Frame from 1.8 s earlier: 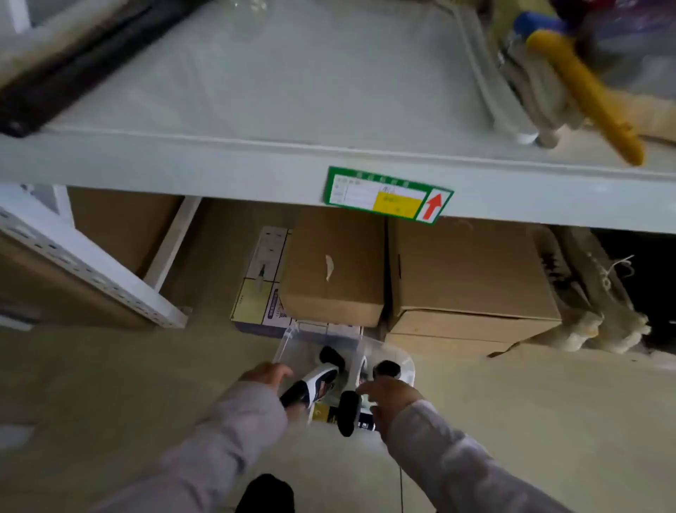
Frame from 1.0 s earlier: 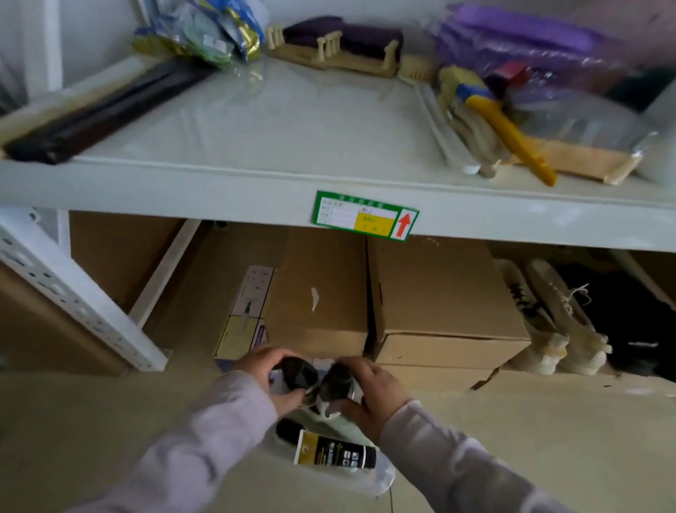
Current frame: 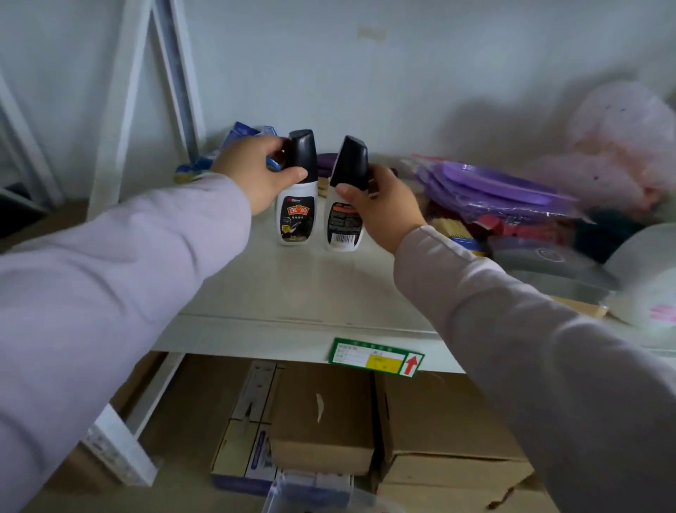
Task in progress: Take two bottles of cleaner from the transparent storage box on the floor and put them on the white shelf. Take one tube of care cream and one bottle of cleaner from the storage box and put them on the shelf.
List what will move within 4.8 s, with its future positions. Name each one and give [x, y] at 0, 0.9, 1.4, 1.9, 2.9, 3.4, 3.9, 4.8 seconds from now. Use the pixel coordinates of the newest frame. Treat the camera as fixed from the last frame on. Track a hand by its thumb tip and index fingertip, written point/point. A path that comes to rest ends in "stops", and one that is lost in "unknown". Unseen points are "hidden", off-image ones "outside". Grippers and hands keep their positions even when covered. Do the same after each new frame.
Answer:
white cleaner bottle with black cap: [346, 197] [339, 185] stops
white cleaner bottle with black cap: outside outside outside outside [426, 245] [411, 229] [404, 227] [422, 188]
black and yellow cream tube: outside outside outside outside [361, 241] [368, 230] [361, 236] [375, 175]
left hand: [304, 163]/[298, 142] [351, 489]/[364, 493] outside outside [418, 189]/[437, 158] [401, 170]/[403, 153] [385, 177]/[401, 156] [316, 490]/[336, 495]
right hand: [338, 184]/[354, 171] [395, 486]/[378, 488] outside/[375, 505] outside/[368, 512] [470, 228]/[483, 162] [439, 183]/[446, 147] [441, 206]/[470, 132] [378, 488]/[356, 494]

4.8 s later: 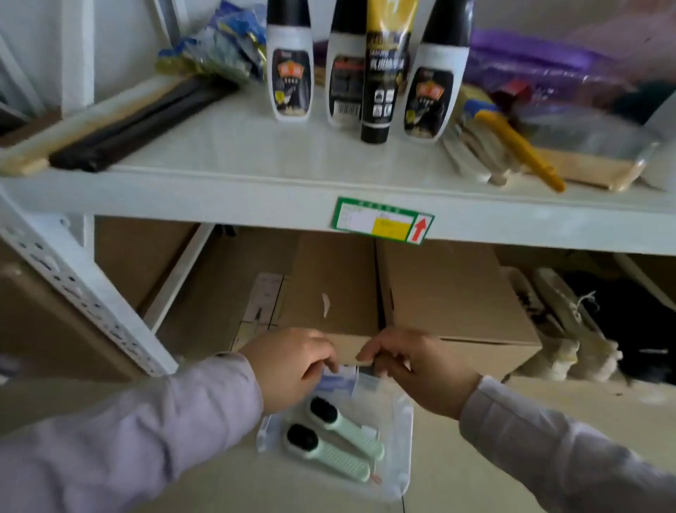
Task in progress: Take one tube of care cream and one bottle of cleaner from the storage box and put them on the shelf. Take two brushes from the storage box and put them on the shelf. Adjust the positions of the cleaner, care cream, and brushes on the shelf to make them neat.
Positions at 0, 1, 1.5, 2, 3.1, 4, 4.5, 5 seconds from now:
green brush with orange loop: [328, 454] hidden hidden [325, 429] [319, 314] [302, 148] [295, 154] [296, 160]
green brush with black bristles: [346, 427] [341, 431] [338, 434] [347, 417] [397, 299] [351, 154] [346, 139] [350, 135]
left hand: [322, 352]/[341, 360] outside unknown
right hand: [382, 354]/[361, 358] [360, 439]/[349, 426] [339, 455]/[329, 433] [340, 435]/[334, 418] [399, 313]/[386, 298] [328, 145]/[355, 166] [330, 93]/[360, 110] outside

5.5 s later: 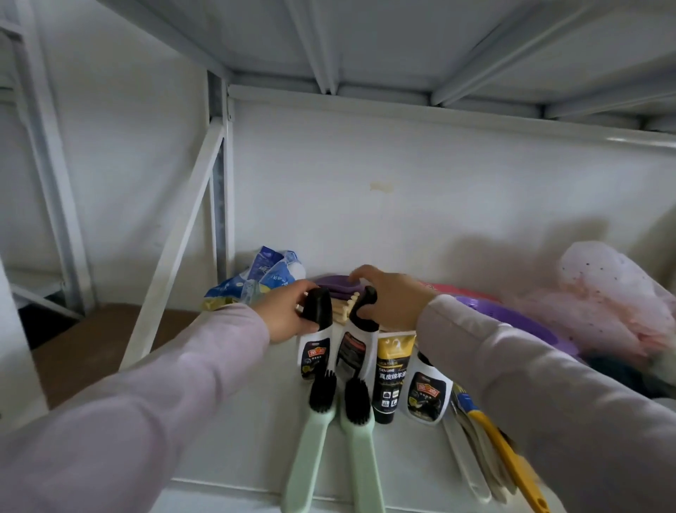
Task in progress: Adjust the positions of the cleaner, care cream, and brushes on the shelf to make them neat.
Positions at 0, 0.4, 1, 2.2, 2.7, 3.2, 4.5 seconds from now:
white cleaner bottle with black cap: [315, 336] [296, 326] [294, 326] stops
white cleaner bottle with black cap: [358, 336] [343, 329] stops
white cleaner bottle with black cap: [429, 386] [429, 386] [429, 386] [432, 373] [410, 338] [399, 328] [399, 343]
black and yellow cream tube: [392, 374] [392, 374] [392, 374] [391, 374] [393, 386] [406, 383] [446, 393]
left hand: [319, 326]/[320, 292] [298, 313]/[304, 281] [292, 322]/[288, 293] [407, 395]/[391, 347] [402, 402]/[397, 369] [412, 400]/[401, 365] [290, 360]/[286, 337]
right hand: [360, 306]/[352, 287] [352, 311]/[347, 300] [326, 296]/[333, 281] [424, 376]/[431, 307] [403, 359]/[409, 336] [415, 344]/[411, 313] [407, 325]/[397, 294]

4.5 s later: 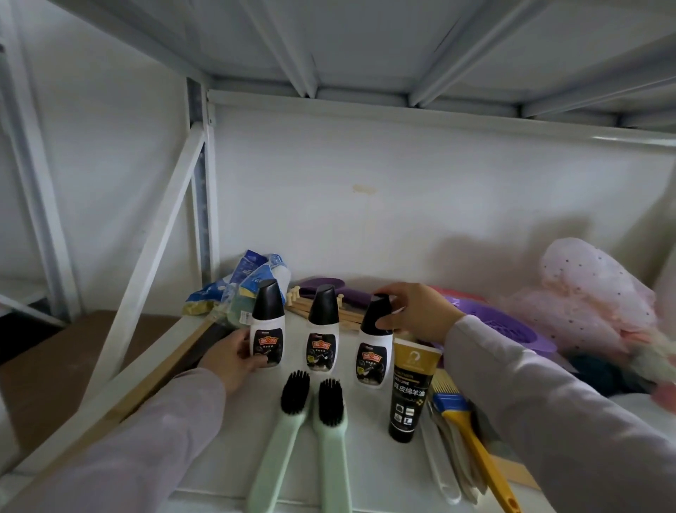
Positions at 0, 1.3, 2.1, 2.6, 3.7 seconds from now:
green brush with orange loop: [280, 444] [279, 447] [284, 426] stops
green brush with black bristles: [333, 450] [332, 464] [344, 431] [345, 426] [346, 434]
left hand: [267, 363]/[264, 340] [301, 421]/[292, 408] [296, 441]/[289, 405] [303, 446]/[291, 398] [309, 449]/[288, 404]
right hand: [380, 324]/[371, 294] [342, 417]/[338, 405] [331, 438]/[343, 434] [317, 505]/[334, 482] [308, 496]/[338, 461]

